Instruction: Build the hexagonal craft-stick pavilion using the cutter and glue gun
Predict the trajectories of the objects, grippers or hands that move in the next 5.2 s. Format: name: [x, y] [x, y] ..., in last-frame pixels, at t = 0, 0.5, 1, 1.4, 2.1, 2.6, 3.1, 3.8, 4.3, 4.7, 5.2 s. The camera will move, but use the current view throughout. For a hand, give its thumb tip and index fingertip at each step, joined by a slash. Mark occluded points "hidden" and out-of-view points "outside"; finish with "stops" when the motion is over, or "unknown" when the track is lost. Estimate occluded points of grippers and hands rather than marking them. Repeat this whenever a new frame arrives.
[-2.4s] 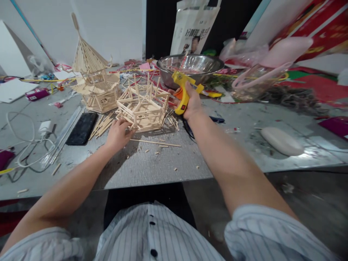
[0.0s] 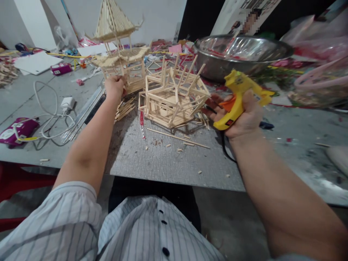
yellow hot glue gun: [240, 94] [241, 94] [241, 91] [245, 90] [240, 93] [236, 95] [256, 90] [249, 92] [253, 90] [259, 88] [268, 86]
left hand: [124, 76]/[126, 82] [127, 81]/[129, 85] [115, 70]/[116, 72] [167, 104]/[160, 112] [171, 120]/[165, 116] [160, 116]/[158, 115] unknown
right hand: [250, 91]/[228, 102] [253, 88]/[229, 101] [251, 89]/[230, 100] [241, 93]/[230, 99] [235, 95]/[226, 101] [231, 98]/[220, 102] [253, 93]/[235, 99] [241, 97]/[229, 102] [244, 96]/[231, 101] [253, 94]/[237, 100] [265, 92]/[244, 97]

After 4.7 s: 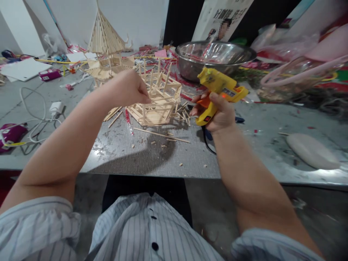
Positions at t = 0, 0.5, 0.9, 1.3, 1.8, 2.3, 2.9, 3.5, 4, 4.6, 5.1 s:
yellow hot glue gun: [216, 90] [223, 88] [223, 87] [223, 88] [226, 86] [227, 86] [228, 85] [249, 96] [257, 100] [258, 112] [254, 121]
short wooden stick: [158, 100] [165, 102] stops
left hand: [144, 101]/[143, 101] [158, 103]/[155, 98] [155, 103]/[155, 99] [155, 103]/[155, 99] [154, 101]/[154, 99] [154, 102]/[154, 99] [155, 103]/[154, 98] [155, 102]/[154, 99] [156, 101]/[153, 99] stops
right hand: [211, 94]/[203, 99] [219, 93]/[208, 98] [219, 92]/[209, 98] [218, 92]/[209, 97] [219, 90]/[209, 96] stops

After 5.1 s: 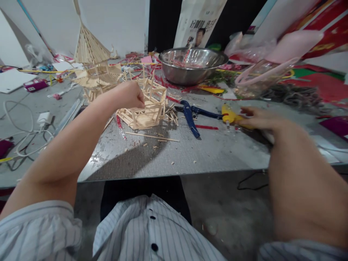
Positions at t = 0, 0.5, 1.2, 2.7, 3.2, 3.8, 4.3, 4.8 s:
blue cutter: [188, 112] [188, 112] [188, 112] hidden [213, 71] [232, 60] [193, 84] [187, 90]
short wooden stick: [152, 106] [151, 106] [153, 106] [147, 123] [141, 115] [134, 104] [151, 124] [144, 119]
left hand: [142, 107]/[140, 106] [141, 108]/[141, 106] [143, 107]/[140, 107] [150, 124]/[150, 127] [151, 123]/[147, 127] [141, 111]/[138, 119] [154, 126]/[148, 131] [149, 119]/[144, 124]
right hand: [234, 121]/[239, 108] [181, 103]/[177, 97] [161, 105]/[160, 106] unknown

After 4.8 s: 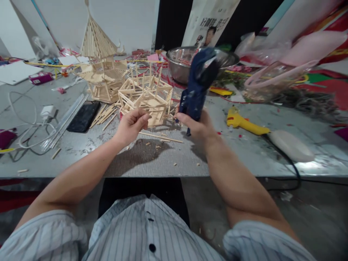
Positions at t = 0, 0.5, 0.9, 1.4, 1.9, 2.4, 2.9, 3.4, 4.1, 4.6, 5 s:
blue cutter: [197, 87] [159, 116] [159, 117] [157, 117] [155, 115] [155, 116] [155, 115] [155, 116] [155, 116] [156, 116] [167, 103]
left hand: [154, 116]/[148, 122] [149, 116]/[142, 122] [149, 116]/[142, 125] [151, 116]/[143, 124] [150, 115]/[142, 121] [148, 115]/[140, 122] [145, 115]/[140, 120] [144, 115]/[141, 121] [145, 116]/[146, 121] [149, 114]/[142, 126] [149, 117]/[144, 125]
right hand: [175, 115]/[175, 110] [167, 128]/[164, 109] [166, 128]/[163, 112] [165, 130]/[164, 119] [163, 129]/[163, 118] [163, 129]/[163, 121] [162, 129]/[163, 121] [162, 129]/[163, 121] [162, 130]/[158, 114] [162, 130]/[162, 121] [167, 120]/[167, 117]

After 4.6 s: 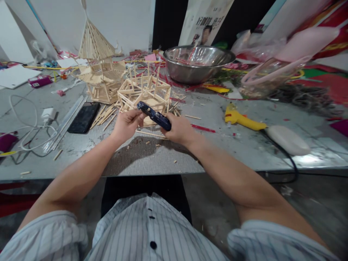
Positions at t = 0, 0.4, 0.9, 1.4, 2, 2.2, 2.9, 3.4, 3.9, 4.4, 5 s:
blue cutter: [155, 115] [165, 102] [176, 95] [183, 90] stops
short wooden stick: [145, 114] [147, 116] [144, 104] [160, 100] [160, 104] stops
left hand: [149, 113]/[142, 125] [148, 117]/[144, 124] [145, 106]/[139, 111] [154, 101]/[150, 98] [157, 105]/[151, 101] [158, 104]/[152, 101] [159, 104]/[152, 102] [159, 105]/[151, 101] [159, 105]/[153, 102] stops
right hand: [162, 129]/[161, 121] [166, 119]/[166, 117] [173, 112]/[173, 107] [177, 110]/[178, 107] [176, 110]/[180, 108] stops

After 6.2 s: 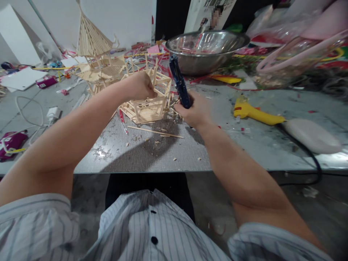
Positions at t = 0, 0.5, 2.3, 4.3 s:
yellow hot glue gun: [254, 113] [254, 113] [237, 106] [175, 98]
blue cutter: [180, 83] [182, 83] [184, 102] [184, 102]
short wooden stick: [159, 97] [137, 72] [148, 91] [131, 54]
left hand: [154, 97]/[148, 98] [136, 81]/[133, 86] [144, 93]/[143, 98] [129, 63]/[127, 79]
right hand: [175, 105]/[179, 103] [176, 105]/[179, 103] [242, 117]/[245, 112] [192, 106]/[197, 104]

